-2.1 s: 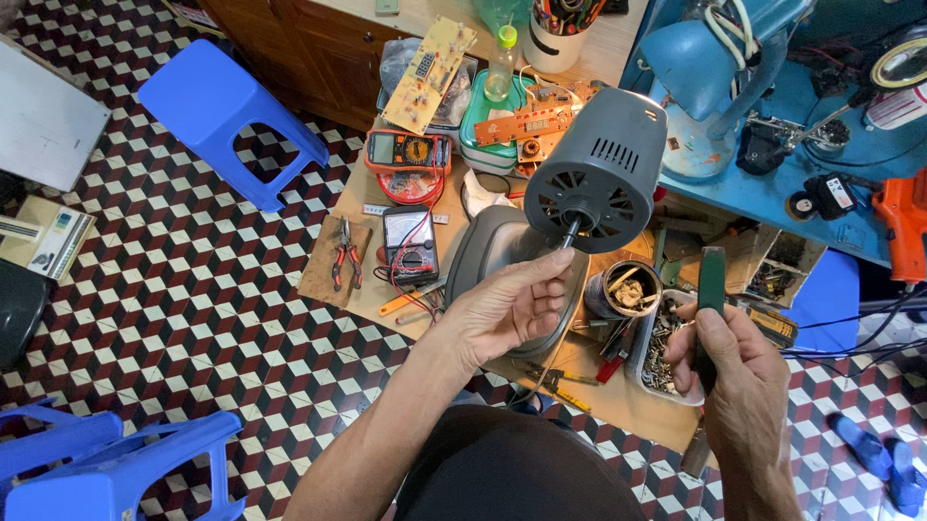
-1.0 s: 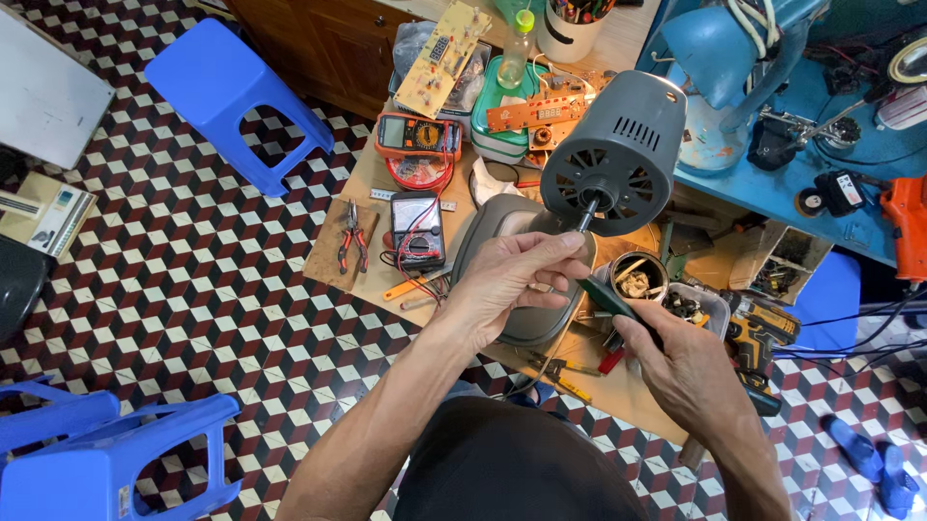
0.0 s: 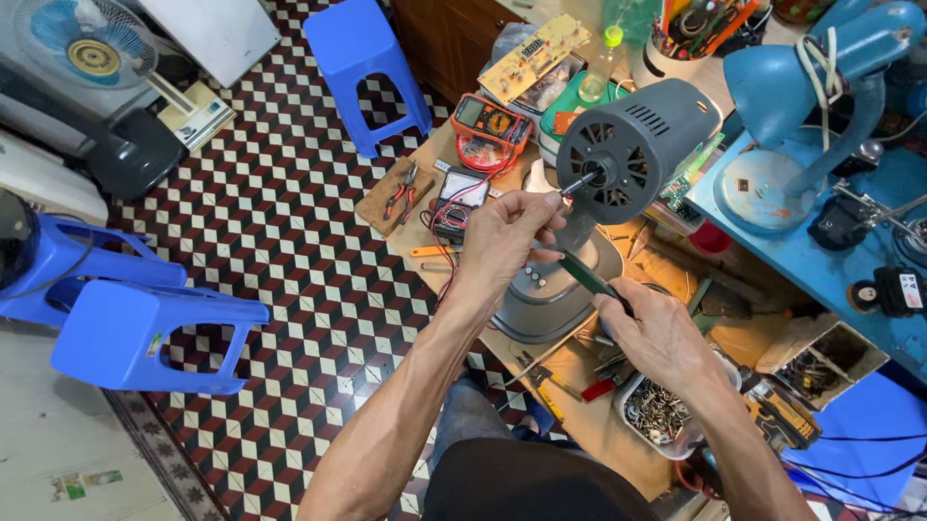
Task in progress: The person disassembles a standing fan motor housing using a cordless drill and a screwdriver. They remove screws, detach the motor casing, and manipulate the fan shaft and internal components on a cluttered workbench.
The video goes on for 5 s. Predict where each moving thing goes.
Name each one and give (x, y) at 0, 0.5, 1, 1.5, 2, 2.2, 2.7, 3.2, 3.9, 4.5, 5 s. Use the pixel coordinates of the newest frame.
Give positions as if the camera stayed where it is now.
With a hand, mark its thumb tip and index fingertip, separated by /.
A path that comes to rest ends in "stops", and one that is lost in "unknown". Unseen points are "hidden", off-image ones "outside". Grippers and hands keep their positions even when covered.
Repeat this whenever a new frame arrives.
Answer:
gray table fan without blades: (601, 188) (602, 174) (602, 174) (615, 168) (621, 161) (608, 177) (603, 196) (602, 203) (599, 206) (599, 206) (595, 214)
green-handled knife: (594, 285) (568, 229) (585, 267) (592, 244) (582, 231) (592, 269) (561, 248) (550, 251) (582, 394) (595, 408) (583, 423)
left hand: (554, 196)/(561, 211) (485, 232)/(482, 222) (597, 256)/(546, 200) (659, 211)/(553, 139) (628, 226)/(567, 163) (526, 202)/(507, 167) (661, 147)/(651, 114) (659, 155)/(643, 109) (567, 119)/(565, 123) (535, 238)/(560, 279) (548, 258)/(558, 290)
right hand: (603, 294)/(616, 313) (573, 258)/(584, 262) (597, 286)/(618, 319) (600, 270)/(614, 297) (597, 250)/(607, 273) (607, 279)/(602, 308) (578, 271)/(563, 290) (568, 283)/(546, 308) (581, 399)/(568, 406) (600, 418)/(608, 419) (580, 435)/(598, 440)

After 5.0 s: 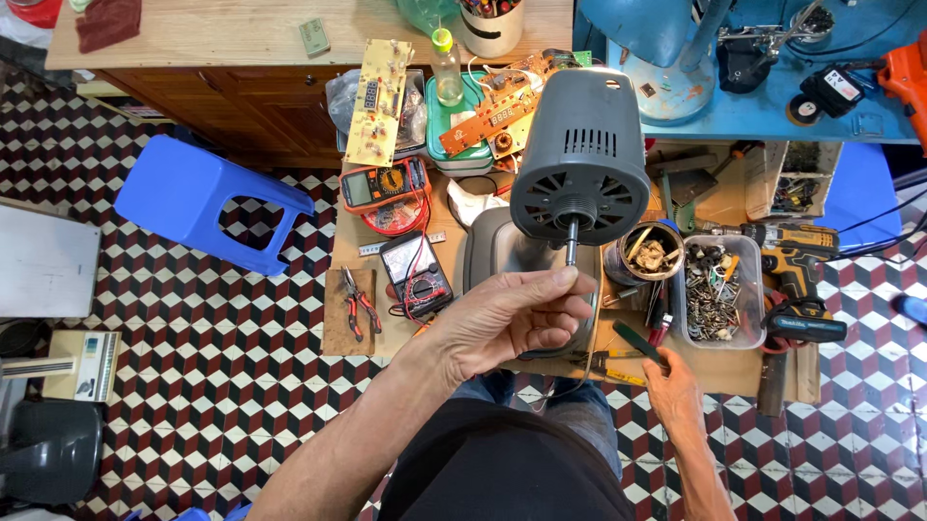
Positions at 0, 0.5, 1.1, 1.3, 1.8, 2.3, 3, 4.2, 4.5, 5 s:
gray table fan without blades: (572, 205) (572, 207) (574, 224) (577, 249) (547, 289) (548, 288) (566, 306) (626, 264) (625, 262) (581, 294)
green-handled knife: (640, 344) hidden hidden hidden hidden hidden (639, 368) (766, 515) (779, 396) (749, 432)
left hand: (558, 271)/(584, 289) (571, 270)/(555, 293) (559, 83)/(584, 124) (560, 120)/(585, 146) (526, 179)/(562, 191) (524, 181)/(562, 192) (491, 346)/(583, 275) (628, 294)/(807, 189) (629, 294)/(795, 191) (545, 333)/(697, 259)
right hand: (648, 358)/(660, 347) (618, 330)/(617, 319) (571, 273)/(584, 285) (604, 314)/(608, 322) (625, 382)/(637, 380) (632, 384)/(623, 385) (645, 399)/(658, 384) (717, 464)/(709, 451) (743, 385)/(739, 404) (710, 420)/(715, 407)

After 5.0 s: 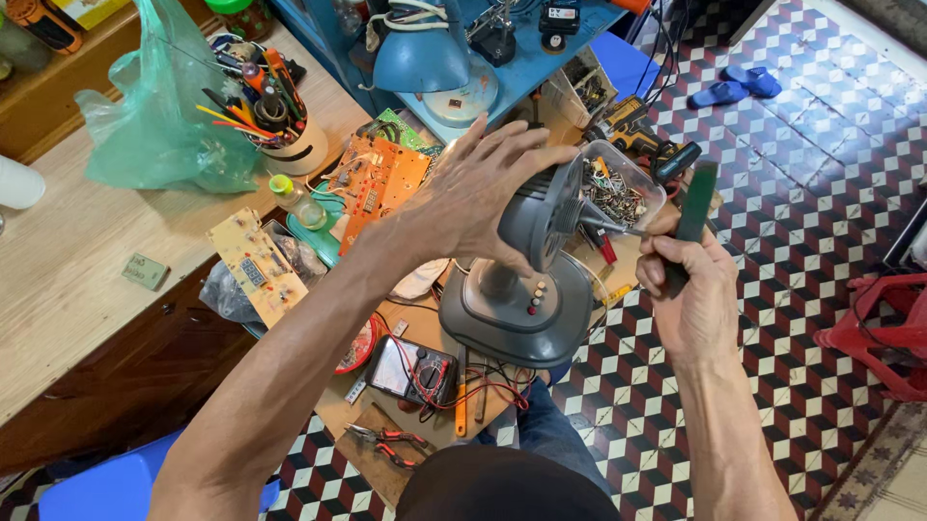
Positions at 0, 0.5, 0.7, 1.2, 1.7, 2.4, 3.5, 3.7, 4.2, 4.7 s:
gray table fan without blades: (529, 239) (515, 248) (511, 247) (512, 246) (511, 243) (511, 245) (501, 243) stops
green-handled knife: (692, 224) (634, 253) (636, 251) (655, 246) (650, 245) (665, 250) (691, 268) (698, 296) (700, 354) (687, 361)
left hand: (530, 289)/(573, 152) (512, 300)/(554, 167) (514, 300)/(554, 166) (521, 302)/(537, 164) (527, 306)/(493, 181) (527, 306)/(495, 186) (598, 341)/(590, 325) (628, 291)/(637, 265) (623, 252)/(637, 248) (637, 265)/(649, 240)
right hand: (668, 240)/(663, 230) (614, 258)/(625, 255) (618, 258)/(627, 252) (622, 248)/(618, 260) (620, 250)/(625, 248) (632, 249)/(639, 235) (699, 237)/(657, 243) (719, 262)/(670, 266) (709, 321)/(670, 326) (690, 332)/(657, 341)

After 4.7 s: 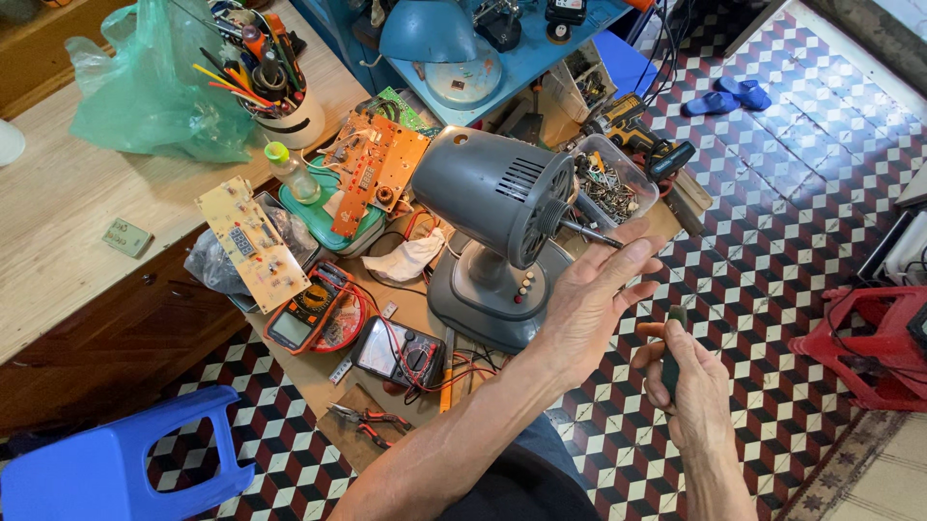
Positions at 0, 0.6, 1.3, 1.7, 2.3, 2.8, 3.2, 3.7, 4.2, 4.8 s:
green-handled knife: (672, 353) (658, 363) (631, 364) (625, 368) (627, 354) (501, 344) (450, 370) (454, 373) (457, 373) (465, 369)
left hand: (633, 251)/(645, 229) (620, 240)/(625, 248) (615, 245)/(620, 248) (613, 246)/(625, 246) (615, 251)/(617, 257) (491, 295)/(509, 295) (433, 319)/(449, 317) (437, 323)/(452, 322) (441, 323)/(457, 323) (452, 318)/(467, 320)
right hand: (677, 325)/(644, 333) (654, 341)/(638, 359) (622, 349)/(602, 355) (614, 353)/(600, 367) (613, 349)/(600, 365) (599, 302)/(615, 276) (608, 249)/(616, 233) (672, 222)/(630, 264) (607, 242)/(622, 237) (624, 241)/(630, 243)

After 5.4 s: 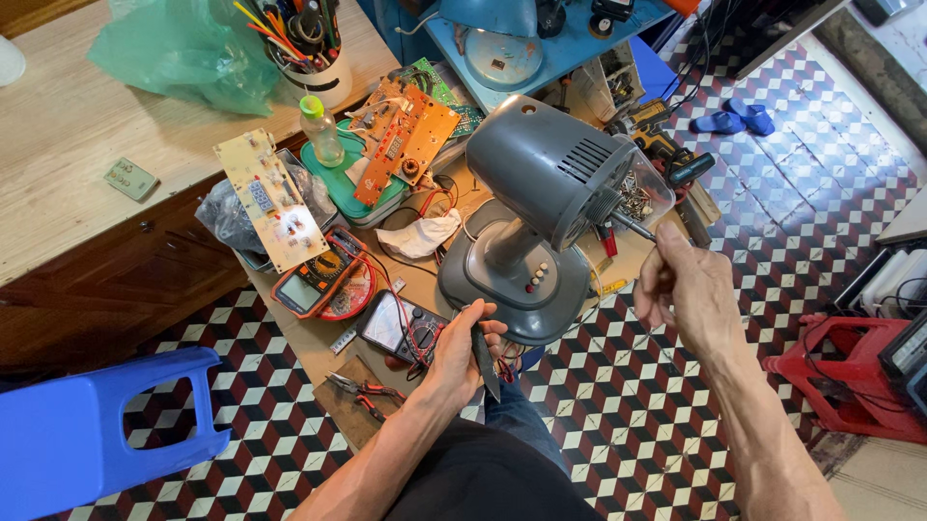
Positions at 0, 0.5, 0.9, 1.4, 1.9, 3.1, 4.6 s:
gray table fan without blades: (545, 203) (543, 203) (546, 201) (561, 185) (589, 165) (589, 165) (489, 173)
green-handled knife: (484, 356) (494, 360) (535, 354) (576, 320) (632, 273) (606, 182) (552, 175)
left hand: (476, 304)/(489, 310) (494, 306)/(507, 313) (538, 299)/(551, 308) (549, 269)/(571, 271) (557, 267)/(566, 251) (568, 205)/(540, 224) (436, 95)/(395, 73)
right hand: (669, 227)/(644, 286) (645, 245)/(634, 266) (653, 240)/(636, 264) (648, 226)/(641, 252) (617, 298)/(592, 271) (587, 205)/(568, 204) (527, 216)/(529, 235)

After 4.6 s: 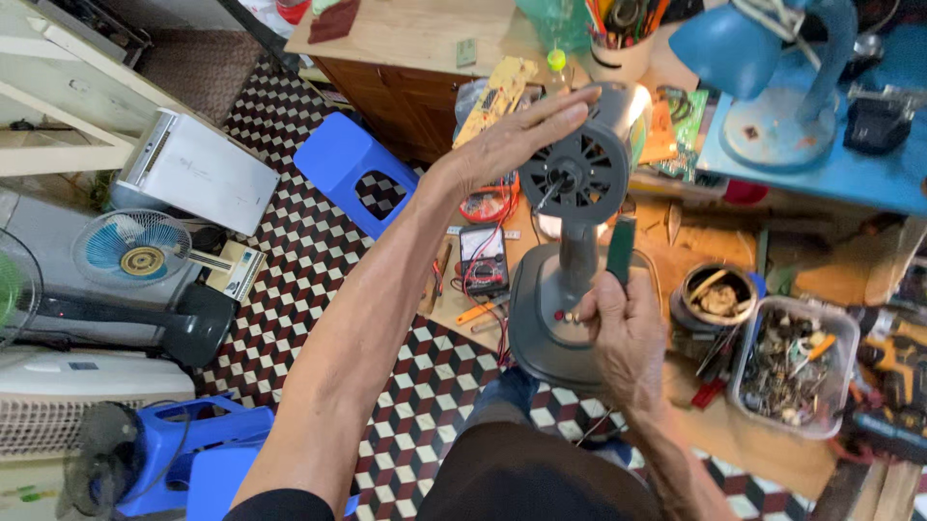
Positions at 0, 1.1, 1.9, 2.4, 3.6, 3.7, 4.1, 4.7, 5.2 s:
gray table fan without blades: (577, 210) (595, 253) (612, 294) (619, 293) (609, 281) (617, 291) (614, 304) (599, 242) (608, 224)
green-handled knife: (620, 258) (732, 326) (732, 326) (732, 326) (732, 326) (732, 326) (732, 326) (762, 347) (779, 360)
left hand: (583, 115)/(597, 85) (602, 180)/(626, 158) (648, 245)/(685, 205) (654, 250)/(693, 209) (566, 233)/(595, 200) (576, 312)/(610, 273) (593, 366)/(612, 347) (626, 312)/(616, 278) (652, 259)/(643, 245)
right hand: (585, 278)/(582, 298) (641, 344)/(651, 341) (633, 384)/(627, 407) (612, 379)/(620, 403) (588, 392)/(588, 410) (583, 396)/(583, 410) (582, 405)/(588, 413) (748, 366)/(758, 367) (764, 376)/(785, 392)

